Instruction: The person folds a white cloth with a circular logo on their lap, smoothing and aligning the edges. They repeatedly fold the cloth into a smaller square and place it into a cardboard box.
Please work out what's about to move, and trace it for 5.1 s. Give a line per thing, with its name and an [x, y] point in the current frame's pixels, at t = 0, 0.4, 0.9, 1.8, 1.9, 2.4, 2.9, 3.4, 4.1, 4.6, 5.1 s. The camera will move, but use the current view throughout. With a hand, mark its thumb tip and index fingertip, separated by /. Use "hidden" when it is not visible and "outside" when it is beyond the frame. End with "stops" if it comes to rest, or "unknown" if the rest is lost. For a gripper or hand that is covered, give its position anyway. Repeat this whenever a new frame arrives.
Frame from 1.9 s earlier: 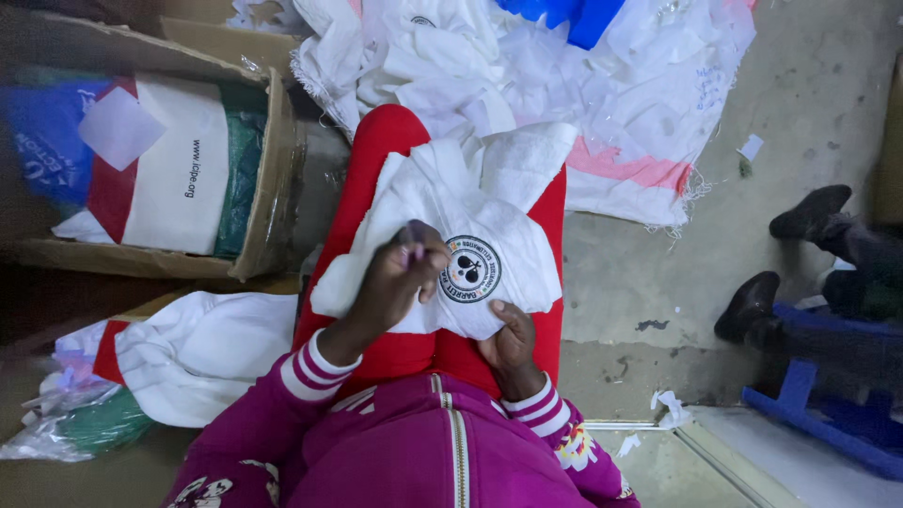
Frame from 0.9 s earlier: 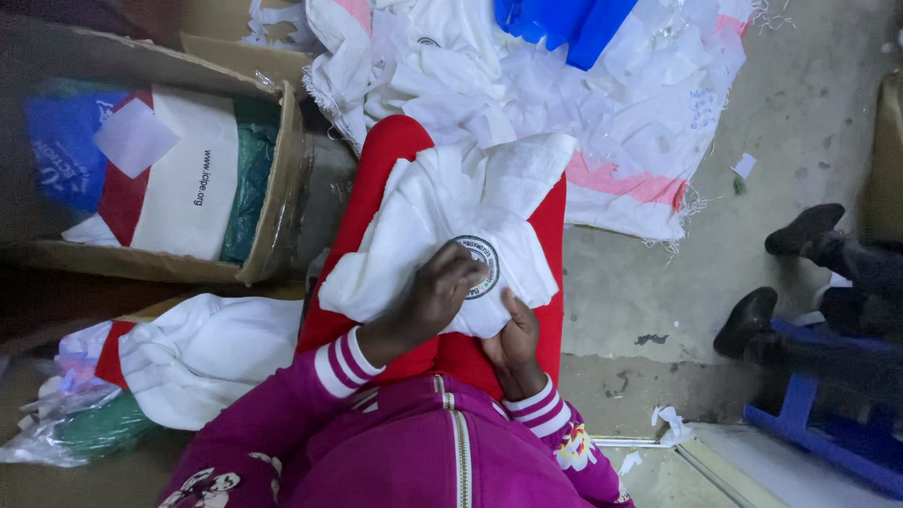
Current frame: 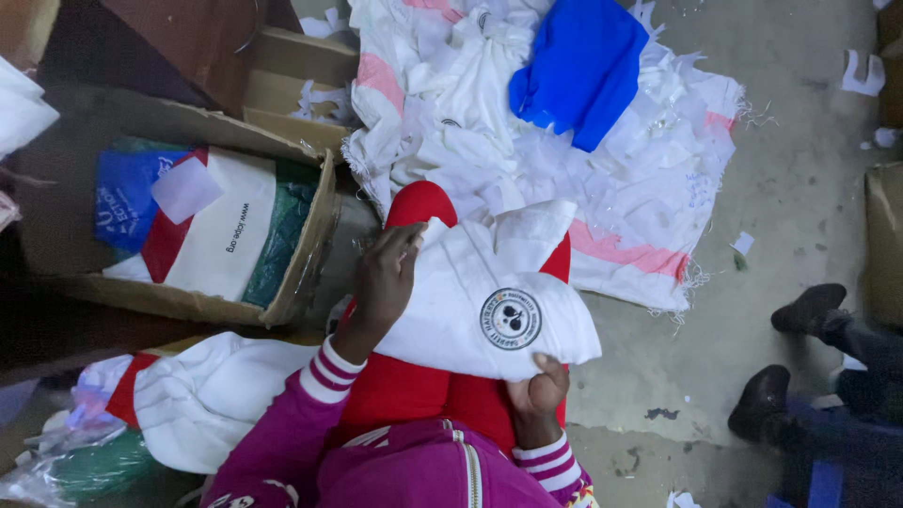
white towel with circular logo: [487, 294] [490, 294] [485, 283] [518, 240] [526, 260] [537, 257] [533, 250] [533, 244] [533, 266] stops
small thread snips: [419, 237] [430, 298] [484, 311] [567, 329] [575, 331] [579, 326] [506, 160] [538, 264] [537, 290] stops
left hand: [419, 249]/[429, 231] [440, 314]/[444, 305] [509, 282]/[502, 288] [551, 276]/[542, 281] [559, 334]/[549, 337] [574, 334]/[562, 339] [509, 183]/[516, 185] [550, 282]/[561, 283] [533, 310]/[527, 315] [541, 310]/[537, 309] [541, 312]/[540, 301]
right hand: [545, 365]/[540, 310] [522, 360]/[533, 314] [533, 323]/[510, 311] [557, 308]/[534, 286] [558, 310]/[536, 288] [556, 295]/[538, 274] [570, 305]/[556, 283] [533, 316]/[529, 298] [514, 356]/[506, 335] [513, 361]/[505, 345] [523, 357]/[523, 329]

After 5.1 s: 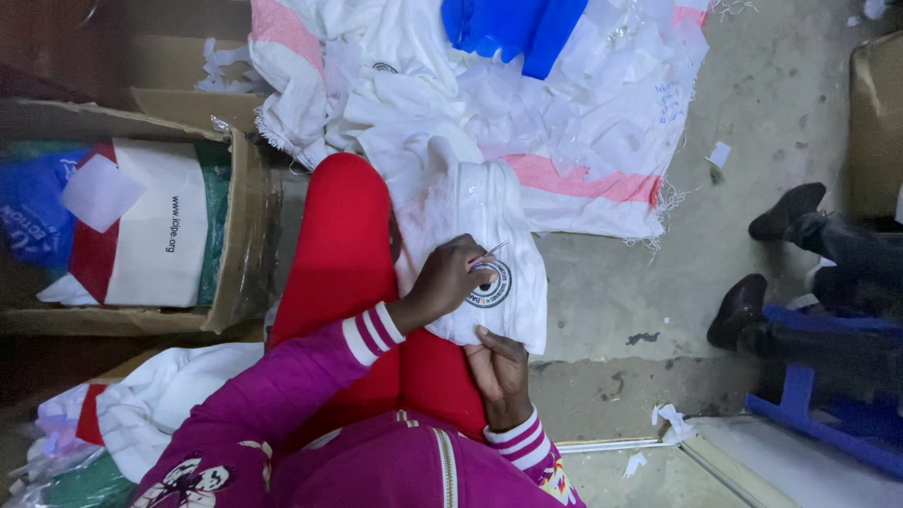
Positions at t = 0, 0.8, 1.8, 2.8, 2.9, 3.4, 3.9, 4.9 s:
white towel with circular logo: [477, 240] [473, 258] [466, 250] [448, 242] [453, 235] [450, 230] [400, 315] [400, 315]
white towel with circular logo: [395, 134] [395, 134] [395, 134] [395, 134] [395, 134] [410, 69] [433, 231] [522, 215]
small thread snips: [487, 254] [458, 230] hidden hidden hidden [380, 42] [431, 383] hidden
left hand: [492, 284]/[491, 271] [469, 256]/[472, 249] [461, 324]/[485, 293] [384, 115]/[381, 110] [385, 141]/[375, 119] [368, 64]/[370, 49] [443, 402]/[462, 373] [369, 192]/[368, 179]
right hand: [477, 337]/[476, 303] [496, 320]/[493, 289] [546, 310]/[532, 283] [462, 269]/[482, 232] [470, 264]/[488, 232] [499, 249]/[502, 227] [478, 261]/[469, 235] [465, 250]/[455, 243]

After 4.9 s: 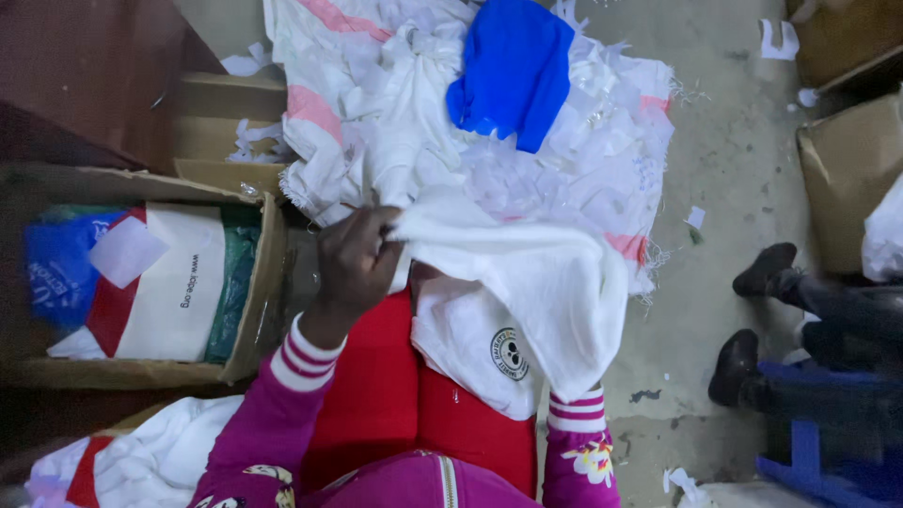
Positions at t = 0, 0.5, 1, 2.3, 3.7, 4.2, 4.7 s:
white towel with circular logo: [473, 339] [473, 339] [497, 322] hidden [291, 322] stops
white towel with circular logo: [529, 268] [418, 284] [377, 331] [371, 315] [365, 320] [380, 311] [381, 322]
small thread snips: hidden hidden [354, 369] hidden hidden hidden [359, 401]
white embroidery backing paper: hidden hidden hidden [373, 384] [358, 399] outside [367, 457]
left hand: [406, 243]/[406, 233] [421, 305]/[417, 293] [371, 391]/[366, 387] [345, 324]/[342, 308] [352, 364]/[346, 372] outside [360, 399]/[368, 384]
right hand: [478, 300]/[468, 294] [494, 317]/[476, 309] [547, 330]/[539, 319] [377, 342]/[400, 291] [355, 364]/[357, 369] [396, 310]/[391, 319] [404, 399]/[401, 370]

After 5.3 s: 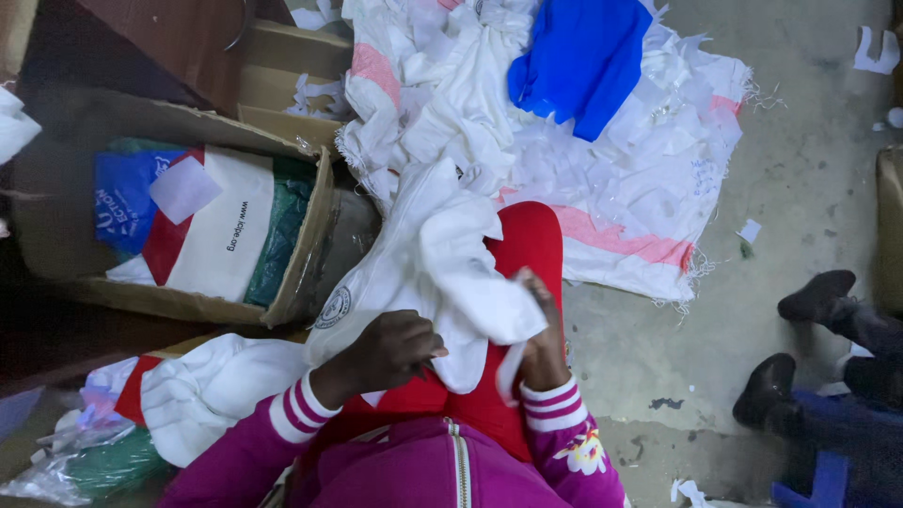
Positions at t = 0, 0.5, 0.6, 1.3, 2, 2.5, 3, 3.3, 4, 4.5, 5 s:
white towel with circular logo: [360, 289] [360, 289] [360, 289] [360, 289] [360, 289] [360, 289] [360, 289] [360, 289] [360, 289] [360, 289] [353, 333]
white towel with circular logo: [466, 275] [442, 279] [446, 277] [447, 275] [425, 253] [425, 253] [425, 253] [425, 253] [419, 220] [409, 261] [428, 304]
small thread snips: [426, 367] [426, 315] [416, 308] [338, 256] [417, 258] [475, 260] [473, 253] [472, 249] hidden hidden hidden
white embroidery backing paper: [511, 367] [404, 375] [378, 376] [388, 305] [491, 259] [512, 274] [516, 259] [505, 242] [307, 88] [309, 100] [309, 100]
left hand: [443, 358]/[436, 359] [432, 333]/[445, 313] [430, 342]/[442, 317] [380, 265]/[389, 256] [501, 302]/[505, 256] [477, 246]/[486, 228] [487, 264]/[501, 241] [484, 253]/[492, 225] [322, 88]/[305, 77] [391, 187]/[395, 184] [402, 290]/[381, 274]
right hand: [524, 290]/[513, 297] [446, 324]/[442, 330] [466, 312]/[459, 326] [482, 286]/[480, 281] [505, 227]/[501, 226] [507, 221]/[476, 202] [553, 216]/[485, 211] [555, 211]/[467, 180] [448, 218]/[436, 202] [431, 245]/[417, 228] [433, 338]/[433, 297]

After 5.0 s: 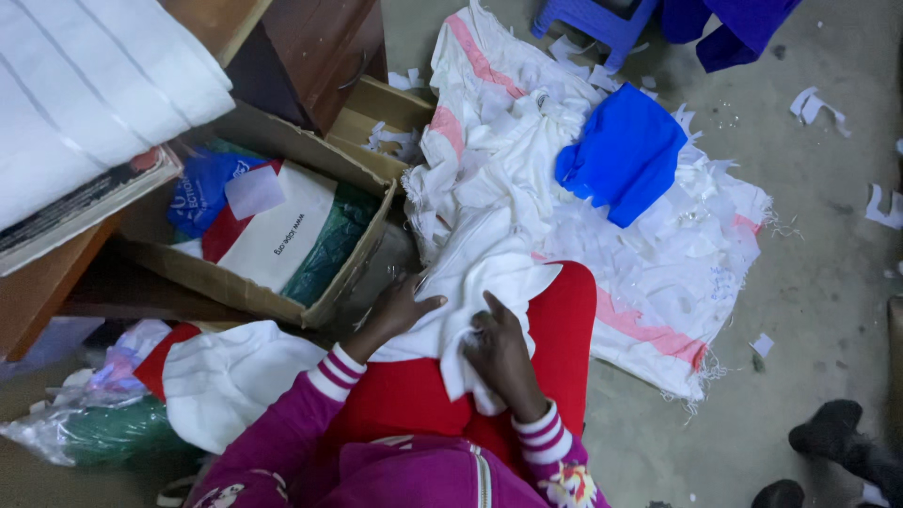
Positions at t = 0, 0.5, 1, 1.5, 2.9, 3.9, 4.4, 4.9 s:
white towel with circular logo: [430, 303] [461, 312] [480, 286] [329, 210] [379, 252] stops
white towel with circular logo: [487, 303] [546, 317] [562, 312] [560, 304] [623, 172] [535, 318] [624, 132] [523, 256]
small thread snips: hidden hidden hidden hidden hidden hidden [527, 88] [400, 327]
left hand: [447, 303]/[427, 288] [460, 296]/[464, 286] [469, 283]/[465, 266] [340, 272]/[308, 261] [576, 146]/[587, 127] [521, 347]/[512, 348] [503, 92]/[530, 73] [391, 324]/[396, 328]
right hand: [470, 350]/[476, 312] [553, 313]/[551, 296] [564, 302]/[543, 294] [529, 312]/[514, 296] [673, 167]/[669, 149] [560, 363]/[554, 351] [783, 189]/[785, 151] [636, 431]/[592, 382]

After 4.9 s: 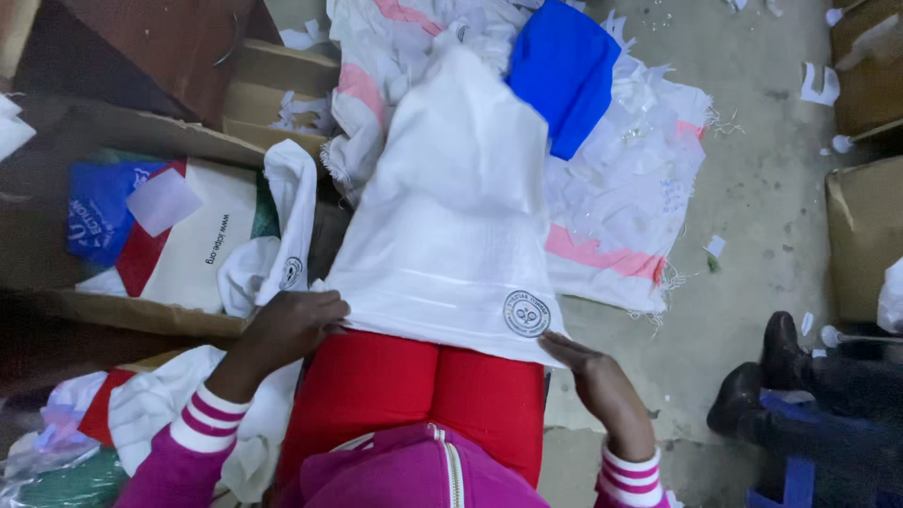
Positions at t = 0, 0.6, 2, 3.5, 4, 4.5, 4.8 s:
white towel with circular logo: [275, 233] [275, 233] [275, 233] [341, 264] [421, 249] [419, 160] [514, 94]
white towel with circular logo: [451, 226] [479, 203] [416, 335] stops
small thread snips: [336, 327] [386, 114] hidden [392, 364] [315, 249] hidden hidden
left hand: [326, 326]/[332, 331] [370, 103]/[370, 125] [358, 314]/[362, 303] [417, 384]/[416, 369] [337, 266]/[343, 258] [397, 167]/[361, 136] [483, 187]/[456, 134]
right hand: [596, 378]/[546, 339] [637, 198]/[615, 170] [507, 372]/[512, 336] [411, 337]/[379, 326] [499, 237]/[478, 227] [519, 129]/[477, 107] [618, 113]/[565, 58]

